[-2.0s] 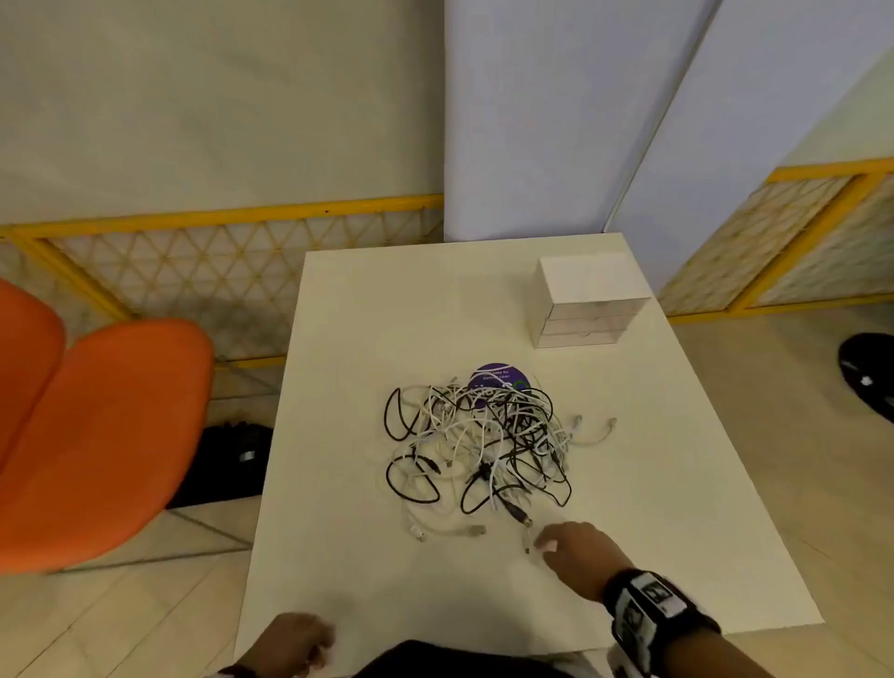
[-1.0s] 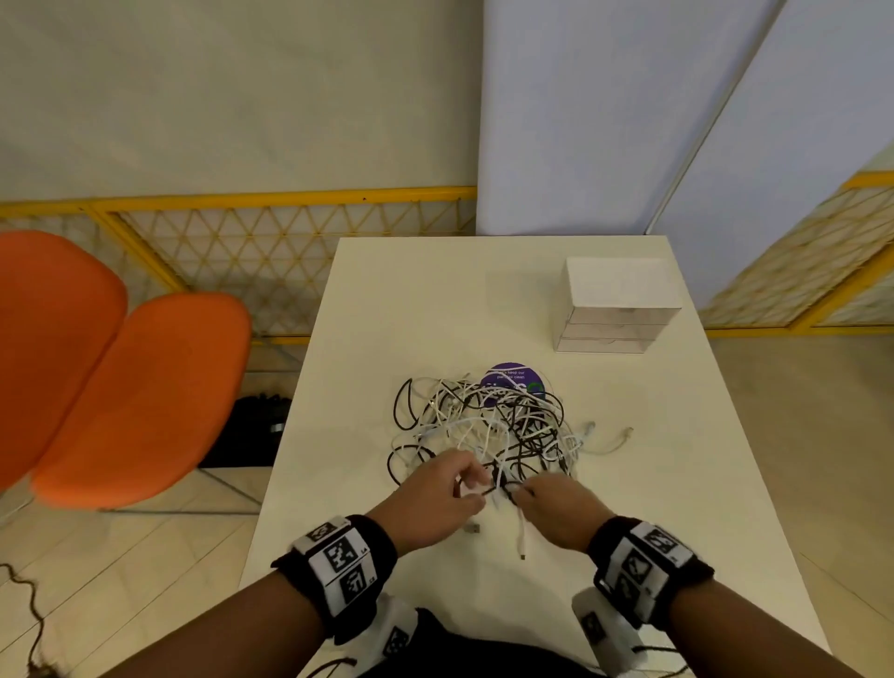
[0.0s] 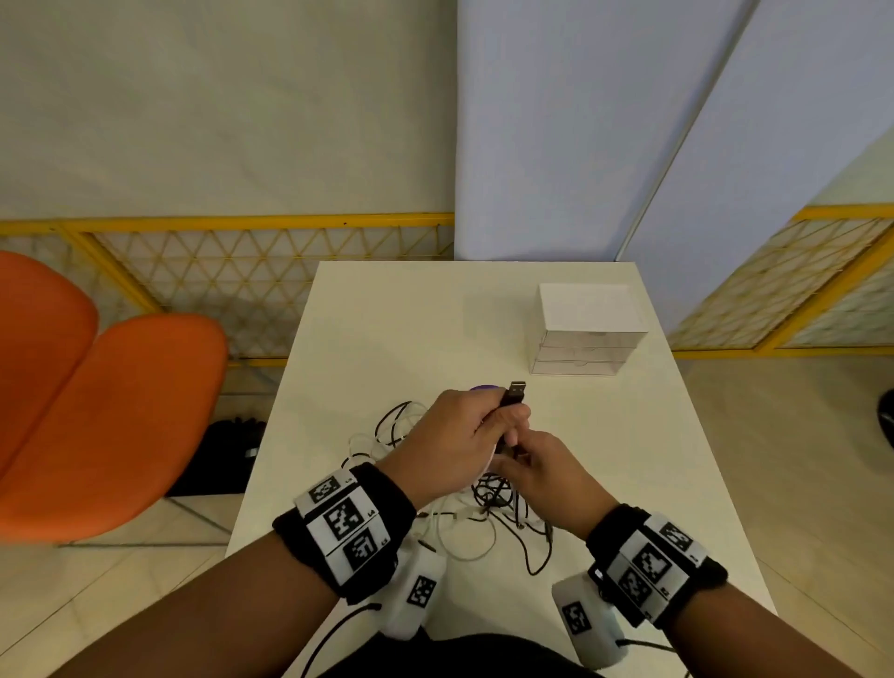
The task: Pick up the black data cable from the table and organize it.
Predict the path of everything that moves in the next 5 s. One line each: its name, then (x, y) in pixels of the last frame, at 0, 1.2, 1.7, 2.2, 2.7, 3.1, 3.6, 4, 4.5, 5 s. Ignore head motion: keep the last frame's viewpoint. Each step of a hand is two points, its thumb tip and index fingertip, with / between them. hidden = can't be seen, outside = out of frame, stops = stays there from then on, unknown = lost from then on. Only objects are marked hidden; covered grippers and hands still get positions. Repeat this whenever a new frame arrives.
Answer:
black USB cable with ferrite bead: (508, 426) (494, 436) (500, 376) (438, 351) (406, 282) (477, 361) (508, 433) (513, 412) (500, 394) (513, 405)
tangle of mostly white cables: (461, 496) (474, 488) (484, 472) (483, 471) (482, 475) (501, 481) (510, 491) (508, 490) (493, 481) (508, 483)
left hand: (518, 403)/(521, 429) (507, 400)/(500, 400) (496, 386)/(485, 412) (474, 339)/(453, 393) (469, 258)/(433, 347) (519, 351)/(530, 408) (482, 438)/(482, 456) (518, 415)/(504, 443) (487, 360)/(446, 384) (489, 395)/(488, 418)
right hand: (486, 457)/(489, 464) (496, 443)/(509, 474) (501, 453)/(514, 484) (497, 455)/(498, 476) (520, 477)/(519, 498) (522, 454)/(536, 482) (510, 458)/(526, 479) (516, 457)/(521, 483) (522, 469)/(522, 494) (513, 438)/(539, 472)

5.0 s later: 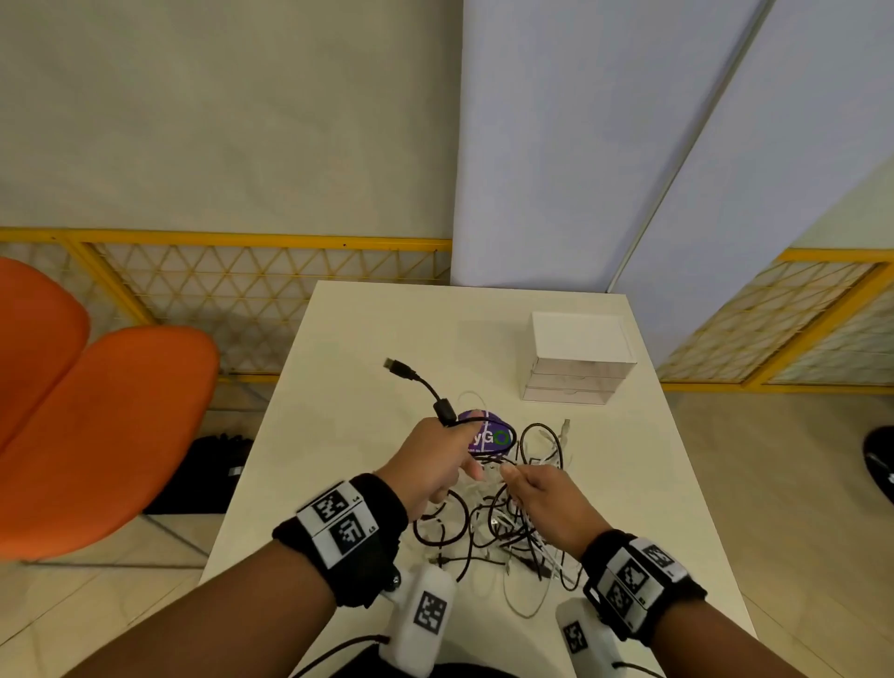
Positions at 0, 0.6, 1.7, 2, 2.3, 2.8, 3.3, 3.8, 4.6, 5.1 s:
black USB cable with ferrite bead: (503, 431) (521, 460) (491, 446) (505, 457) (505, 417) (441, 319) (468, 423) (477, 421) (441, 391) (466, 413)
tangle of mostly white cables: (496, 510) (501, 516) (496, 530) (495, 536) (499, 528) (490, 522) (495, 529) (498, 526) (484, 525) (497, 534)
left hand: (479, 419)/(478, 443) (488, 450)/(474, 462) (474, 443)/(477, 468) (513, 445)/(510, 461) (503, 421)/(493, 449) (457, 266)/(422, 307) (470, 417)/(468, 443) (491, 411)/(488, 447) (461, 370)/(443, 423) (498, 429)/(486, 446)
right hand: (501, 464)/(527, 499) (496, 473)/(497, 497) (486, 467)/(500, 503) (483, 475)/(483, 494) (488, 494)/(499, 519) (482, 501)/(477, 528) (485, 474)/(495, 504) (478, 478)/(494, 503) (494, 484)/(505, 505) (501, 473)/(515, 509)

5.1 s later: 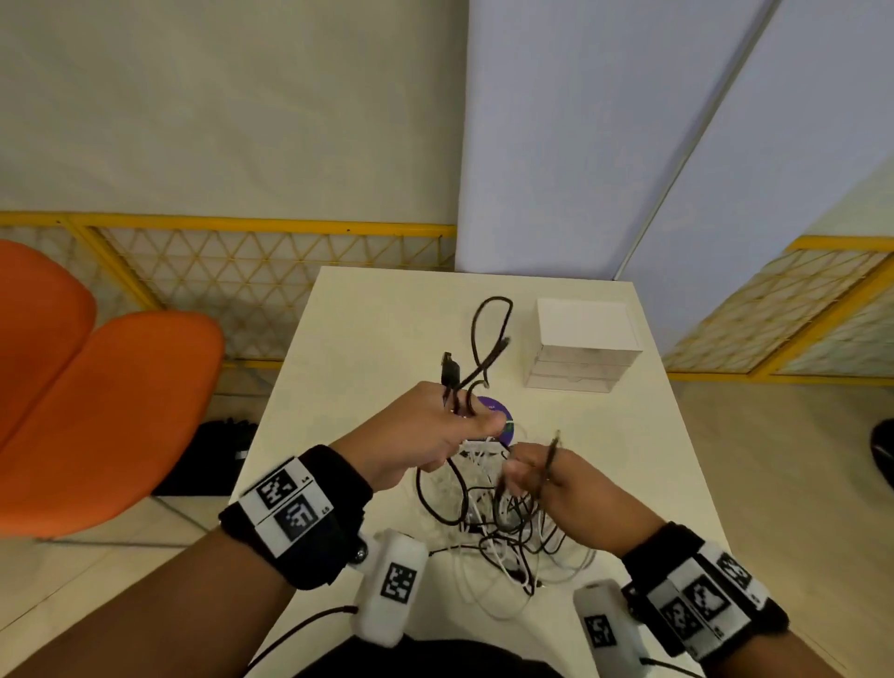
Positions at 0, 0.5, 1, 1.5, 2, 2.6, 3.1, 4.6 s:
black USB cable with ferrite bead: (468, 398) (439, 444) (476, 368) (470, 371) (477, 368) (423, 436) (487, 357) (442, 484)
left hand: (500, 414)/(487, 432) (464, 366)/(451, 407) (493, 312)/(496, 400) (412, 211)/(414, 275) (407, 231)/(373, 305) (371, 219)/(389, 324) (474, 314)/(423, 366) (436, 354)/(429, 416)
right hand: (502, 459)/(516, 495) (594, 513)/(599, 524) (451, 442)/(443, 420) (504, 415)/(511, 444) (546, 417)/(584, 449) (542, 422)/(590, 458) (552, 367)/(603, 410) (649, 488)/(654, 504)

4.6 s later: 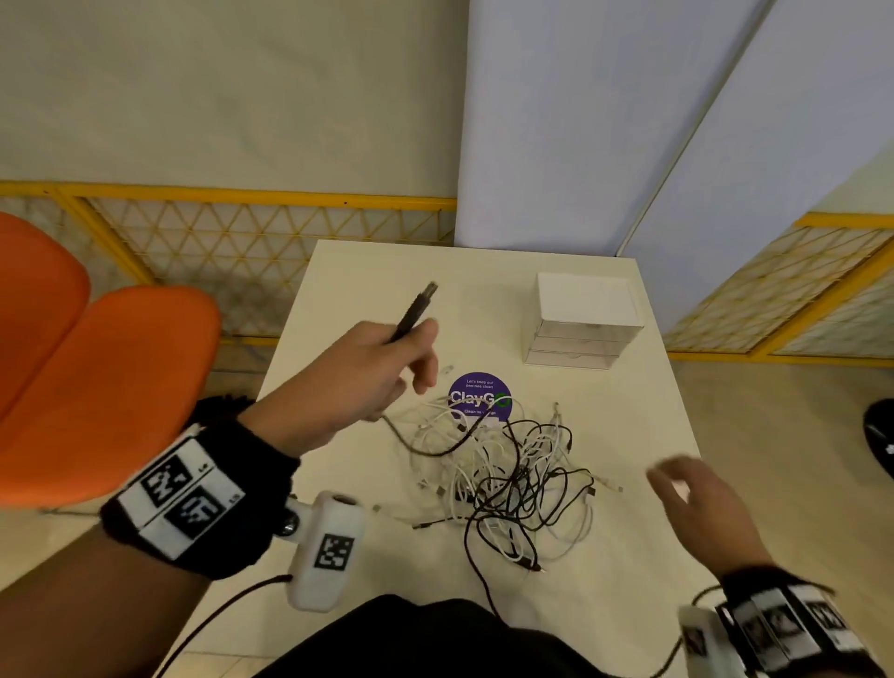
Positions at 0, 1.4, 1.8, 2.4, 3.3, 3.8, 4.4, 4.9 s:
black USB cable with ferrite bead: (440, 453) (473, 430) (469, 451) (460, 493) (477, 504) (494, 494) (505, 457) (472, 487)
black USB cable with silver-labelled plug: (510, 510) (510, 510) (510, 510) (510, 510) (547, 539) (553, 476) (506, 337) (494, 414)
right hand: (647, 460)/(650, 476) (635, 499)/(670, 542) unknown

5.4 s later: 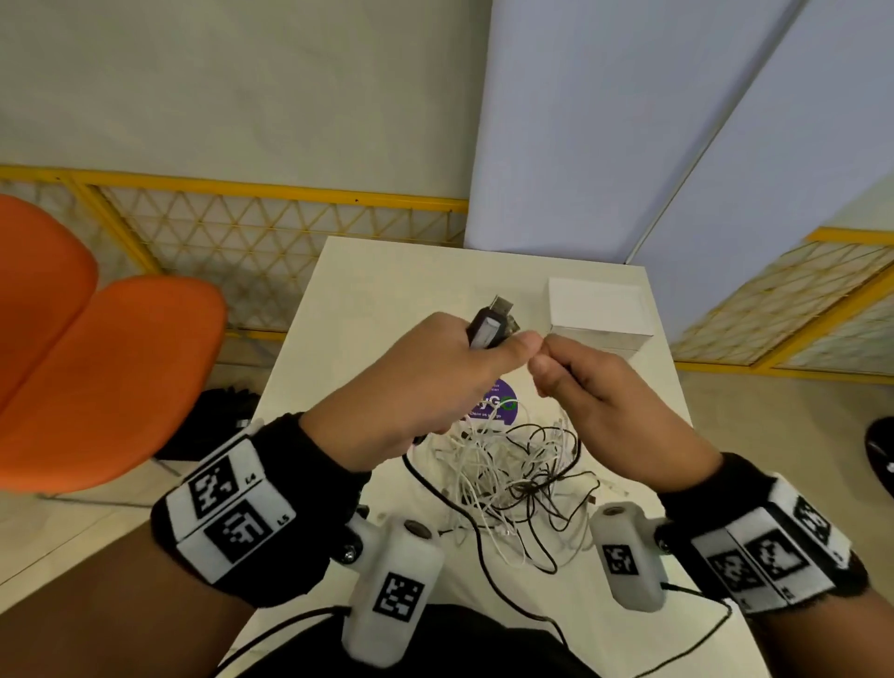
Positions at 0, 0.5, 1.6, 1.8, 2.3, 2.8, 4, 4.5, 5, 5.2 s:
black USB cable with ferrite bead: (468, 520) (496, 474) (515, 485) (519, 471) (482, 516) (501, 513) (554, 437) hidden hidden hidden
black USB cable with silver-labelled plug: (570, 440) (519, 352) (536, 367) (531, 331) (572, 420) (560, 516) (575, 461) hidden hidden hidden
left hand: (536, 331)/(492, 375) (477, 228)/(408, 298) (490, 266)/(491, 318) (468, 222)/(470, 278) (493, 377)/(523, 352) (510, 289)/(484, 345) (482, 181)/(439, 278) unknown
right hand: (533, 356)/(544, 392) (539, 442)/(550, 470) (525, 404)/(555, 445) (529, 426)/(561, 466) (657, 442)/(677, 480) (731, 575)/(740, 611) (602, 523)/(670, 533) unknown

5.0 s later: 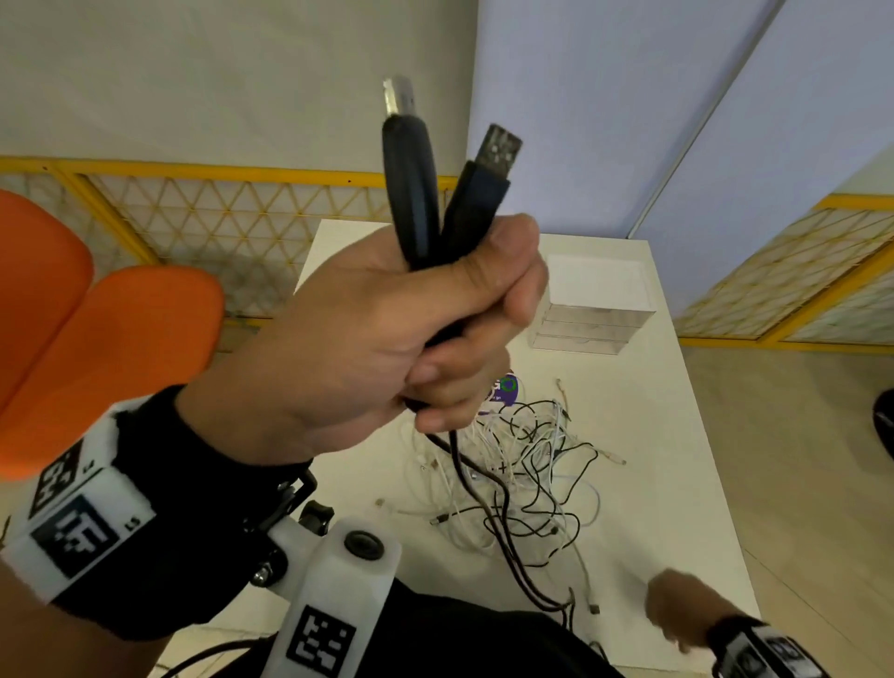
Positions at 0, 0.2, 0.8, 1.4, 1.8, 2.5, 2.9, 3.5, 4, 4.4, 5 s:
black USB cable with ferrite bead: hidden hidden (472, 453) (492, 469) (503, 488) (498, 502) (450, 517) (448, 484) (443, 484) (431, 495) (449, 518)
black USB cable with silver-labelled plug: hidden hidden (489, 444) (520, 467) (520, 495) (507, 517) (467, 524) (471, 499) (467, 484) (451, 487) (472, 520)
thin black audio cable: (552, 496) (552, 496) (544, 469) (576, 436) (554, 399) (494, 409) (494, 461) hidden (553, 404) (597, 411) (544, 590)

